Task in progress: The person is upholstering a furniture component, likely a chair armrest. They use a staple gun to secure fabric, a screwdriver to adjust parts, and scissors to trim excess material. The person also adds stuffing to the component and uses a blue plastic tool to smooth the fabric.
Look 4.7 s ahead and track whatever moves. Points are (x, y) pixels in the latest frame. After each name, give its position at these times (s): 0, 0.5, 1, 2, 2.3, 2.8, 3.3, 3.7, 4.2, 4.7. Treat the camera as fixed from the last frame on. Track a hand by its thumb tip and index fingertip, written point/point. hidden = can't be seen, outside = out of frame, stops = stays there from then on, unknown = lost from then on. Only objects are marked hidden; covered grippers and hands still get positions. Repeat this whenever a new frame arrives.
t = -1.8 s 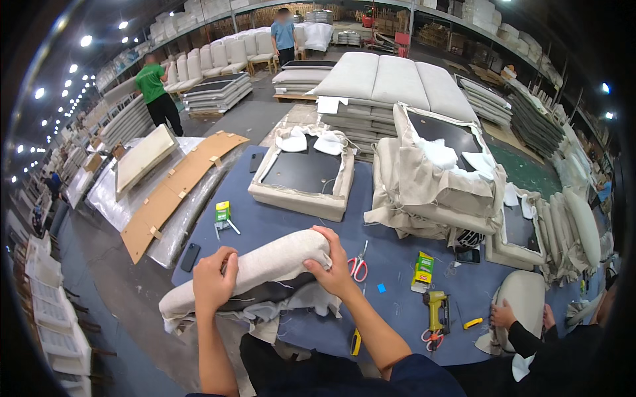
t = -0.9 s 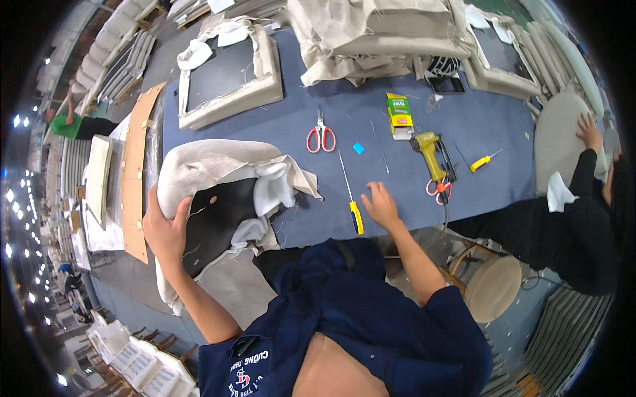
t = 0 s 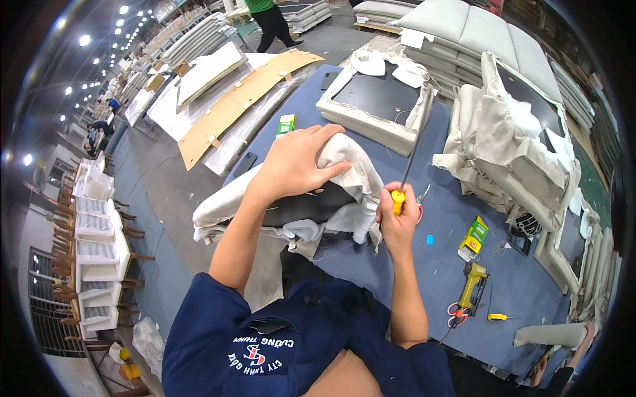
beige fabric-covered chair panel: (301, 198) (291, 218) (296, 223) (283, 207) (263, 198) (320, 196) (313, 186) stops
long yellow-handled screwdriver: (402, 187) (362, 233) (364, 183) (364, 141) (364, 107) (385, 180) (372, 226) (357, 224) (358, 224) (363, 222)
left hand: (347, 166)/(339, 132) (327, 173)/(314, 139) (314, 199)/(328, 172) (280, 204)/(265, 134) (248, 169)/(203, 62) (321, 183)/(329, 128) (319, 150)/(322, 123) (312, 156)/(322, 126) (315, 157)/(323, 125) (331, 153)/(322, 126)
right hand: (382, 191)/(384, 191) (345, 246)/(347, 249) (321, 202)/(345, 166) (311, 158)/(335, 130) (305, 89)/(335, 61) (338, 188)/(362, 161) (356, 238)/(361, 224) (352, 242)/(355, 240) (355, 241)/(357, 243) (364, 237)/(361, 237)

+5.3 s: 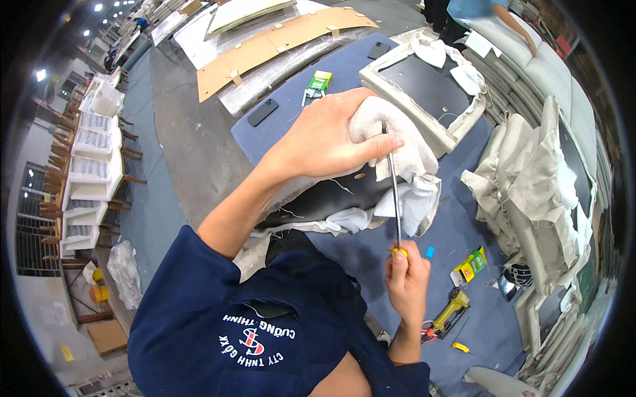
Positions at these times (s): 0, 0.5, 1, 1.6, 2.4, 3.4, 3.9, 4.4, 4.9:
beige fabric-covered chair panel: (350, 181) (341, 179) (344, 192) (347, 190) (352, 184) (324, 172) (318, 170) (324, 183) (334, 213)
long yellow-handled screwdriver: (397, 228) (385, 208) (383, 227) (392, 233) (389, 222) (332, 202) (331, 202) (388, 194) (426, 158)
left hand: (396, 147)/(383, 120) (376, 139)/(362, 110) (372, 152)/(375, 108) (384, 159)/(397, 111) (398, 158)/(425, 122) (350, 136)/(364, 96) (333, 139)/(352, 92) (348, 143)/(359, 105) (369, 189)/(393, 139)
right hand: (397, 249)/(390, 252) (377, 221)/(366, 219) (374, 248)/(374, 239) (387, 255)/(386, 251) (383, 238)/(378, 242) (336, 214)/(321, 229) (332, 216)/(319, 230) (373, 208)/(365, 211) (380, 170)/(400, 169)

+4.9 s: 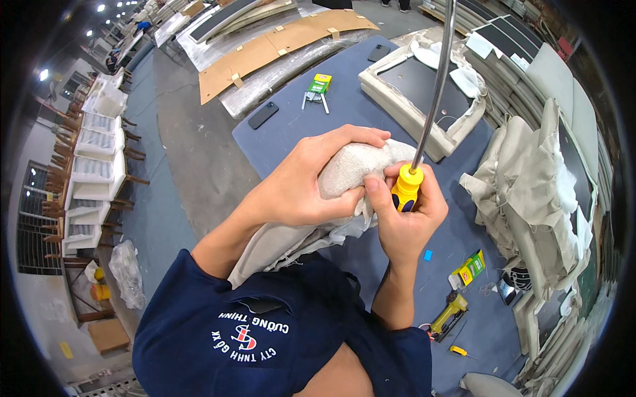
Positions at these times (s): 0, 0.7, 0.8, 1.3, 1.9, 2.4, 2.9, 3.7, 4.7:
beige fabric-covered chair panel: (323, 218) (319, 202) (315, 197) (316, 199) (335, 191) (325, 186) (315, 184) (334, 184) (406, 247)
long yellow-handled screwdriver: (414, 164) (425, 181) (426, 180) (413, 150) (486, 217) (463, 224) (434, 173) (492, 243) hidden
left hand: (356, 195)/(381, 146) (344, 171)/(373, 133) (344, 161)/(373, 129) (345, 150)/(371, 131) (361, 136)/(387, 128) (318, 85)/(375, 116) (317, 75)/(371, 105) (347, 109)/(360, 96) (366, 261)/(390, 212)
right hand: (368, 177)/(388, 176) (353, 194)/(397, 196) (340, 190)/(391, 186) (362, 148)/(373, 153) (488, 219)/(484, 178) (457, 200)/(471, 185) (453, 228)/(483, 206) (481, 223)/(480, 213) (423, 253)/(428, 252)

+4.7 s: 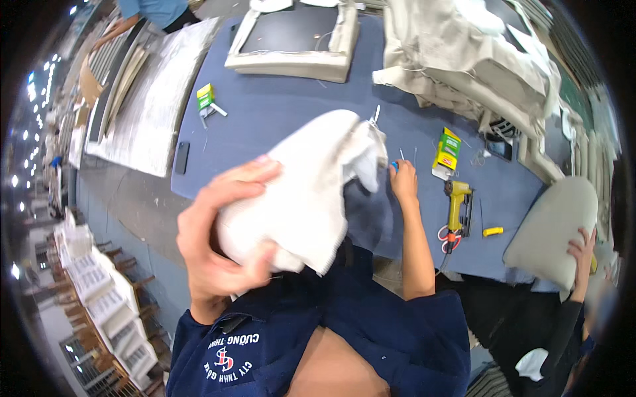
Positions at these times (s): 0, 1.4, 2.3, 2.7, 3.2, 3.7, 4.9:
beige fabric-covered chair panel: (298, 194) (282, 221) (311, 222) (317, 225) (274, 222) (236, 234) (291, 204)
small blue plastic tool: (395, 165) (425, 258) (450, 287) (444, 291) (427, 246) hidden (474, 168)
left hand: (267, 233)/(251, 175) (380, 264)/(400, 215) (408, 294)/(420, 246) (406, 299)/(422, 252) (321, 292)/(331, 239) (297, 278)/(273, 240) (335, 232)/(346, 165)
right hand: (391, 165)/(396, 161) (420, 273)/(440, 264) (446, 294)/(461, 285) (441, 298)/(456, 289) (425, 259)/(435, 255) (305, 294)/(268, 276) (464, 171)/(451, 145)

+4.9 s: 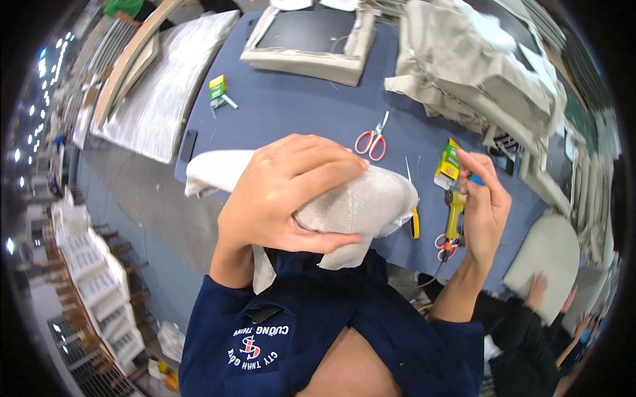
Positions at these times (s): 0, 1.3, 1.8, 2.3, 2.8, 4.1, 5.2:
beige fabric-covered chair panel: (303, 198) (311, 199) (318, 201) (321, 198) (336, 201) (324, 202) (288, 188)
small blue plastic tool: (477, 180) (442, 268) (445, 274) (441, 273) (424, 287) (433, 274) (419, 206)
left hand: (342, 229)/(359, 165) (398, 265)/(426, 220) (406, 270)/(431, 227) (406, 275)/(430, 228) (393, 286)/(418, 234) (393, 269)/(427, 227) (353, 218)/(354, 157)
right hand: (468, 182)/(457, 156) (435, 271)/(456, 254) (440, 274)/(458, 255) (434, 275)/(451, 258) (422, 289)/(433, 272) (427, 277)/(444, 261) (429, 199)/(444, 185)

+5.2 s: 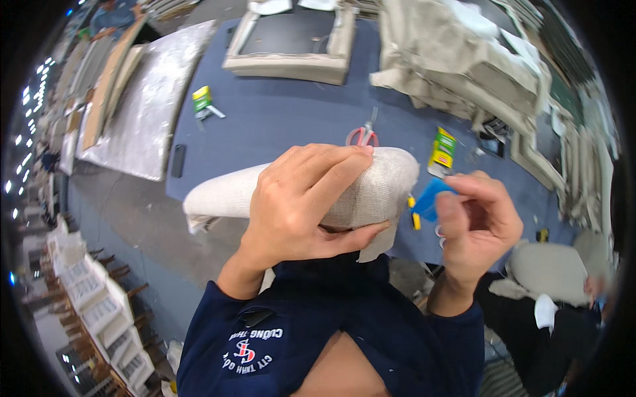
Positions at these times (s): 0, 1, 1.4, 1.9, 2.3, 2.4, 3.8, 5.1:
beige fabric-covered chair panel: (298, 194) (308, 199) (310, 196) (348, 194) (269, 147) (272, 148) (248, 150) (271, 160)
small blue plastic tool: (432, 198) (441, 245) (443, 244) (499, 183) (422, 196) stops
yellow pneumatic staple gun: (457, 203) (457, 203) (457, 203) (457, 203) (457, 203) (457, 203) (455, 200) (388, 213)
left hand: (366, 217)/(365, 156) (412, 250)/(418, 199) (414, 249)/(420, 201) (359, 220)/(353, 155) (160, 152)/(158, 128) (174, 139)/(168, 121) (123, 159)/(129, 145) (189, 113)/(187, 101)
right hand: (439, 190)/(452, 175) (446, 243)/(460, 234) (448, 240)/(459, 230) (492, 187)/(497, 178) (432, 186)/(436, 184) (425, 167)/(429, 161) (446, 198)/(462, 185) (375, 208)/(383, 192)

